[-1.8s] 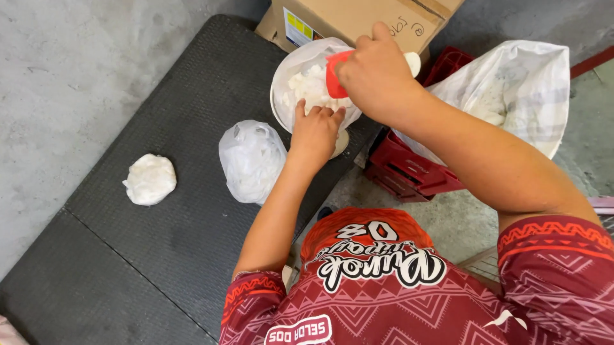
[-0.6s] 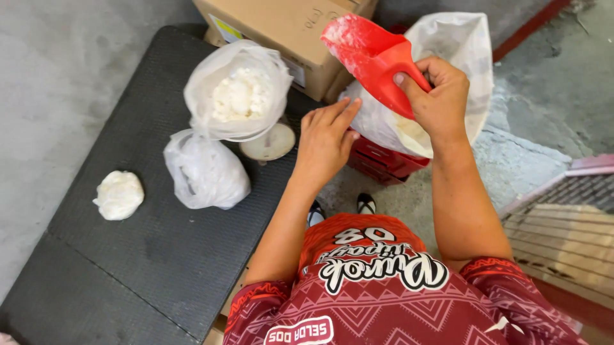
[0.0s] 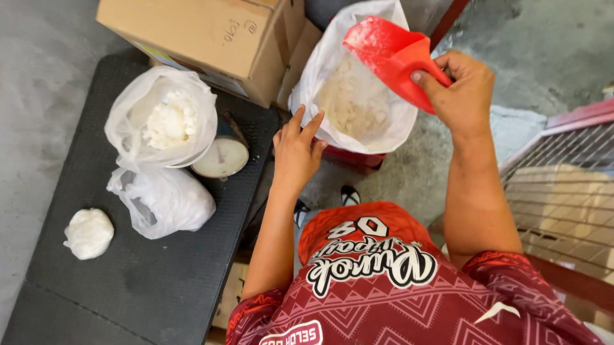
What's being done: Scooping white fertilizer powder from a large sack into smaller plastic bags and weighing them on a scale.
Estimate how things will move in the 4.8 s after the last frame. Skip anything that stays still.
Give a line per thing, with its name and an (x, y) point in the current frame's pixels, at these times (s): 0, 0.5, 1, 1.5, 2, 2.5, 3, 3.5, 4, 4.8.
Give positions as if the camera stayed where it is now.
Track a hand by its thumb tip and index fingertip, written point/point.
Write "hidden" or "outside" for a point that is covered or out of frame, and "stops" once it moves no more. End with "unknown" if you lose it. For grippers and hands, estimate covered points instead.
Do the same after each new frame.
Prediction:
red plastic scoop: (395, 59) (365, 88) (350, 96) (348, 108) (350, 110) (334, 113) (342, 119) (372, 106) (233, 117) (138, 113)
left hand: (323, 145)/(321, 113) (327, 153)/(324, 122) (329, 153)/(327, 129) (336, 146)/(324, 120) (328, 142)/(320, 118) (326, 145)/(318, 116) (317, 140)/(310, 116) (307, 136)/(291, 113) (189, 168)/(163, 151) (189, 175)/(172, 152)
right hand: (418, 73)/(427, 74) (380, 97)/(387, 87) (361, 103)/(362, 93) (361, 115)/(362, 105) (366, 120)/(365, 111) (346, 120)/(347, 110) (353, 128)/(360, 120) (399, 119)/(408, 112) (263, 124)/(273, 114) (158, 106)/(161, 105)

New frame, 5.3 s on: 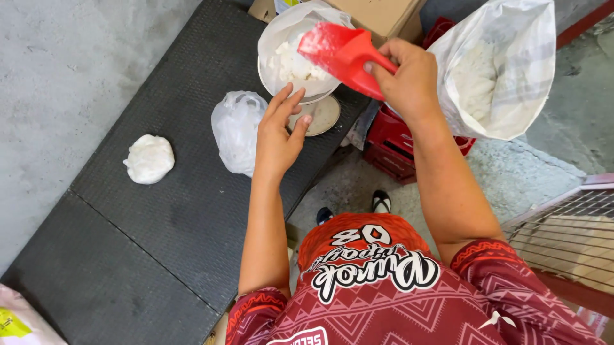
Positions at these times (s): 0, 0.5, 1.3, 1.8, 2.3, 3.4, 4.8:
red plastic scoop: (345, 58) (431, 51) (565, 61) (509, 68) (491, 75) (491, 90) (520, 46)
left hand: (309, 119)/(303, 90) (375, 111)/(377, 80) (488, 96)/(493, 68) (478, 101)/(475, 73) (477, 103)/(473, 76) (477, 93)/(477, 73) (477, 94)/(479, 72)
right hand: (369, 65)/(379, 61) (456, 64)/(465, 63) (584, 74)/(603, 68) (527, 77)/(525, 72) (510, 87)/(501, 84) (510, 97)/(503, 93) (526, 61)/(524, 61)

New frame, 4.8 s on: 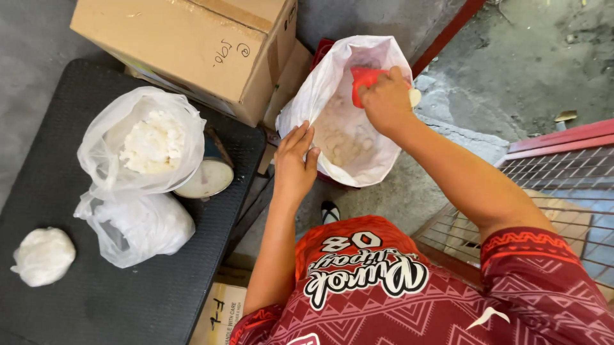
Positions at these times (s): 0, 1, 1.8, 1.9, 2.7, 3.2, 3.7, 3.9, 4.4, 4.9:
red plastic scoop: (363, 84) (364, 107) (336, 130) (341, 131) (321, 132) (200, 147) (144, 139) (131, 134) (142, 130) (224, 111)
left hand: (315, 150)/(312, 128) (312, 152)/(312, 132) (312, 155)/(311, 133) (311, 154)/(311, 133) (253, 153)/(237, 128) (146, 189)/(122, 170) (136, 202)/(105, 184) (137, 201)/(105, 182) (125, 198)/(94, 179) (193, 176)/(176, 152)
right hand: (371, 98)/(371, 97) (381, 102)/(384, 107) (355, 138)/(352, 128) (357, 137)/(359, 130) (353, 142)/(360, 136) (231, 154)/(239, 143) (164, 135)/(165, 136) (149, 136)/(157, 136) (177, 136)/(177, 126) (258, 125)/(263, 121)

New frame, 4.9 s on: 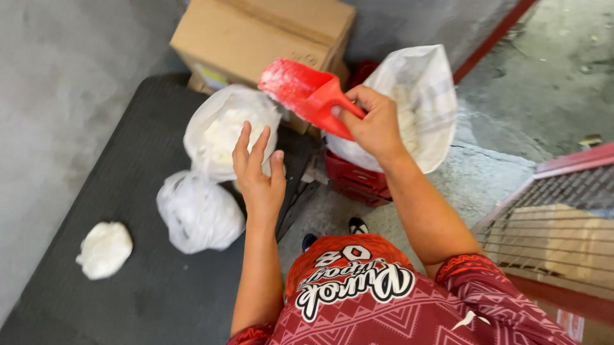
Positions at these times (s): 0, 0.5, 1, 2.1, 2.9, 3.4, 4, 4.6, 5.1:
red plastic scoop: (307, 96) (420, 84) (449, 121) (414, 131) (412, 122) (292, 130) (217, 127) (219, 125) (302, 98)
left hand: (277, 153)/(267, 128) (385, 119)/(388, 92) (403, 121)/(409, 97) (389, 138)/(395, 116) (360, 126)/(353, 96) (255, 161)/(237, 136) (206, 185)/(187, 166) (219, 188)/(204, 167) (277, 165)/(268, 141)
right hand: (336, 108)/(341, 105) (441, 106)/(448, 103) (455, 140)/(473, 116) (426, 145)/(427, 139) (433, 141)/(442, 137) (320, 141)/(331, 132) (239, 123)/(239, 121) (243, 123)/(241, 119) (325, 108)/(334, 104)

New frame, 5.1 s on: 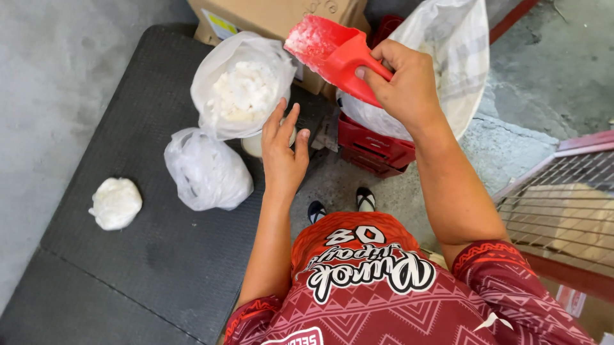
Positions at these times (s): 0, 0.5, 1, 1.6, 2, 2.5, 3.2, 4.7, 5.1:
red plastic scoop: (336, 58) (451, 35) (486, 69) (442, 64) (438, 68) (414, 88) (427, 94) (429, 99) (416, 100)
left hand: (305, 132)/(296, 106) (389, 104)/(390, 76) (421, 100)/(428, 76) (416, 100)/(403, 73) (420, 105)/(415, 75) (417, 104)/(406, 72) (412, 107)/(404, 77) (404, 102)/(405, 79) (405, 103)/(405, 79)
right hand: (361, 70)/(370, 66) (473, 55)/(485, 55) (502, 84)/(515, 77) (456, 75)/(454, 74) (461, 77)/(454, 76) (431, 98)/(428, 92) (445, 101)/(442, 98) (446, 106)/(442, 101) (433, 110)/(429, 102)

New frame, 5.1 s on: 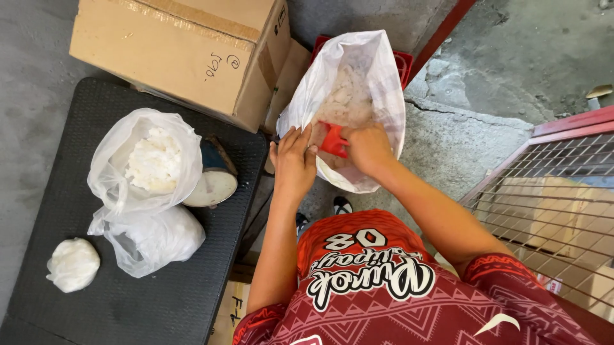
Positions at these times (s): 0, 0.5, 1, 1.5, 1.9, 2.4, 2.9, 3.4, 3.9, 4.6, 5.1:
red plastic scoop: (333, 139) (363, 141) (332, 116) (241, 126) (172, 151) (122, 159) (109, 156) (141, 141) (288, 99) (366, 110) (345, 110)
left hand: (313, 149)/(310, 126) (312, 146)/(306, 120) (294, 135)/(256, 103) (211, 160)/(168, 133) (141, 186)/(94, 168) (138, 204)/(107, 186) (136, 206)/(106, 190) (126, 197)/(94, 181) (252, 155)/(235, 128) (317, 142)/(305, 115) (313, 145)/(301, 120)
right hand: (350, 147)/(346, 140) (381, 152)/(387, 140) (358, 133)/(365, 125) (263, 150)/(274, 139) (199, 162)/(207, 150) (133, 152)/(137, 151) (118, 142)/(119, 137) (169, 148)/(177, 137) (313, 117)/(321, 114) (381, 121)/(387, 110) (362, 121)/(359, 117)

